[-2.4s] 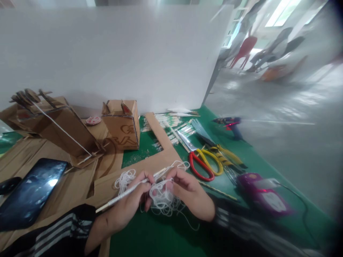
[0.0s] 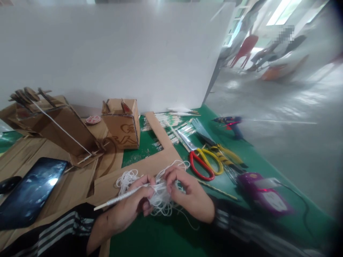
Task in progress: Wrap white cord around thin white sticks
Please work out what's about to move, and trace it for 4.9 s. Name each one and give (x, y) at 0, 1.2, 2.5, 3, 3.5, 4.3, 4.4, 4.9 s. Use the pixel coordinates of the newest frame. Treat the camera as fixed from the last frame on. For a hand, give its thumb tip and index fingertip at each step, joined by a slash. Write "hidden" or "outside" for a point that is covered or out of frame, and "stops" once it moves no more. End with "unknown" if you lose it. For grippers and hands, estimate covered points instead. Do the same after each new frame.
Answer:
thin stick wrapped in white cord: (124, 196) (151, 160) (171, 134) (169, 136) (169, 137) (168, 145) stops
large tangle of white cord: (161, 197) (164, 191) (170, 198) (173, 201) (171, 198) (175, 197) stops
left hand: (154, 190)/(152, 189) (154, 183)/(152, 179) (165, 176)/(169, 183) (163, 175)/(170, 182) unknown
right hand: (169, 188)/(169, 191) (180, 165)/(178, 169) (182, 161)/(179, 165) (180, 163)/(177, 166) (181, 165)/(179, 168) (183, 170)/(181, 173) stops

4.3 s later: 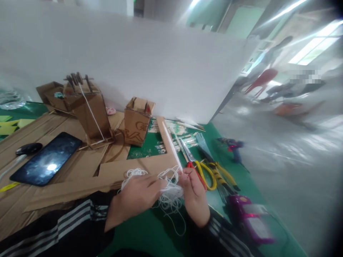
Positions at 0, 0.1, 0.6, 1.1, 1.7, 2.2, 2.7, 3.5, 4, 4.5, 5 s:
thin stick wrapped in white cord: (174, 148) (174, 149) (175, 149) (175, 150) (159, 157) (161, 165) (160, 169) (155, 168) (152, 168) (133, 154) (123, 146)
large tangle of white cord: (169, 194) (169, 194) (170, 194) (170, 195) (163, 195) (163, 191) (162, 191) (169, 203) (168, 203) (168, 195) (171, 190)
left hand: (161, 190)/(162, 190) (160, 188)/(163, 187) (158, 191)/(160, 194) (164, 194)/(163, 186) (153, 170)/(156, 180) (145, 164)/(146, 175) (137, 155)/(140, 159) (149, 170)/(156, 166) (152, 165)/(157, 170) (134, 148)/(140, 158) (121, 139)/(128, 147)
right hand: (183, 173)/(179, 176) (183, 174)/(179, 176) (184, 175)/(180, 177) (184, 175)/(180, 177) (172, 176)/(171, 182) (183, 174)/(183, 180) (181, 177)/(182, 181) (174, 185)/(172, 188) (169, 190)/(164, 188) (177, 174)/(176, 182) (183, 174)/(185, 183)

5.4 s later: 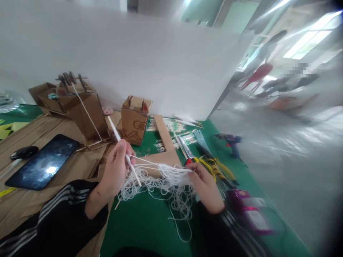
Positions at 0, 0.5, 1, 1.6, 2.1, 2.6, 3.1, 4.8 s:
thin stick wrapped in white cord: (124, 150) (136, 162) (141, 166) (138, 165) (142, 161) (153, 148) (146, 157) (144, 158)
large tangle of white cord: (177, 187) (175, 180) (176, 182) (163, 184) (169, 182) (163, 186) (162, 186) hidden
left hand: (125, 140)/(129, 154) (137, 148)/(139, 163) (142, 154)/(145, 170) (138, 150)/(141, 163) (144, 153)/(148, 161) (151, 163)/(154, 164) (152, 166)/(157, 170) unknown
right hand: (190, 171)/(188, 170) (151, 184)/(148, 179) (147, 179)/(145, 180) (161, 172)/(160, 175) (150, 184)/(150, 175) (168, 164)/(164, 174) (166, 170)/(159, 168) (167, 171)/(167, 174)

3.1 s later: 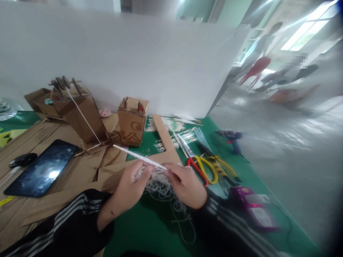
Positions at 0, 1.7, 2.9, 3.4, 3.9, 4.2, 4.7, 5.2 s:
right hand: (166, 171)/(158, 170) (167, 172)/(167, 175) (177, 166)/(176, 168) (181, 166)/(181, 169) (181, 165)/(179, 170) (181, 164)/(180, 171) (181, 163)/(178, 165) (180, 163)/(178, 164)

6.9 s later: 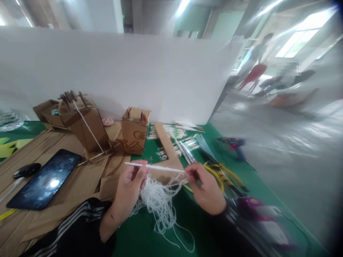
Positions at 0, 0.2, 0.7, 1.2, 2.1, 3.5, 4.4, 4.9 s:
thin stick wrapped in white cord: (157, 168) (158, 168) (159, 168) (161, 168) (164, 167) (169, 171) (165, 168) (169, 174)
large tangle of white cord: (159, 200) (158, 200) (157, 200) (152, 201) (155, 202) (162, 202) (164, 204) (163, 210)
left hand: (145, 167)/(146, 163) (145, 167)/(146, 164) (145, 166)/(146, 163) (144, 167)/(145, 163) (153, 175)/(151, 173) (151, 182)/(152, 181) (153, 188)/(154, 186) (152, 189)/(153, 185)
right hand: (188, 172)/(186, 173) (189, 171)/(187, 175) (189, 172)/(188, 173) (191, 169)/(189, 176) (185, 177)/(188, 175) (162, 201)/(165, 186) (172, 183)/(176, 188) (163, 196)/(160, 189)

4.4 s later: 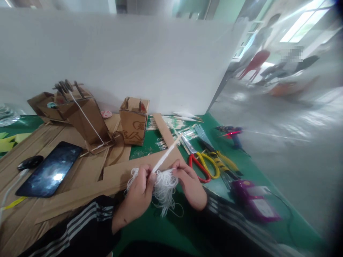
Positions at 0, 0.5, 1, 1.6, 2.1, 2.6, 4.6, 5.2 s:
thin stick wrapped in white cord: (165, 156) (169, 161) (165, 155) (169, 159) (185, 169) (166, 156) hidden hidden
large tangle of white cord: (165, 188) (163, 192) (163, 193) (163, 198) (164, 202) (164, 204) hidden hidden
right hand: (172, 169)/(176, 173) (163, 181)/(160, 175) (162, 178)/(159, 176) (163, 191)/(163, 190) (158, 187)/(163, 188) (161, 188)/(165, 188) unknown

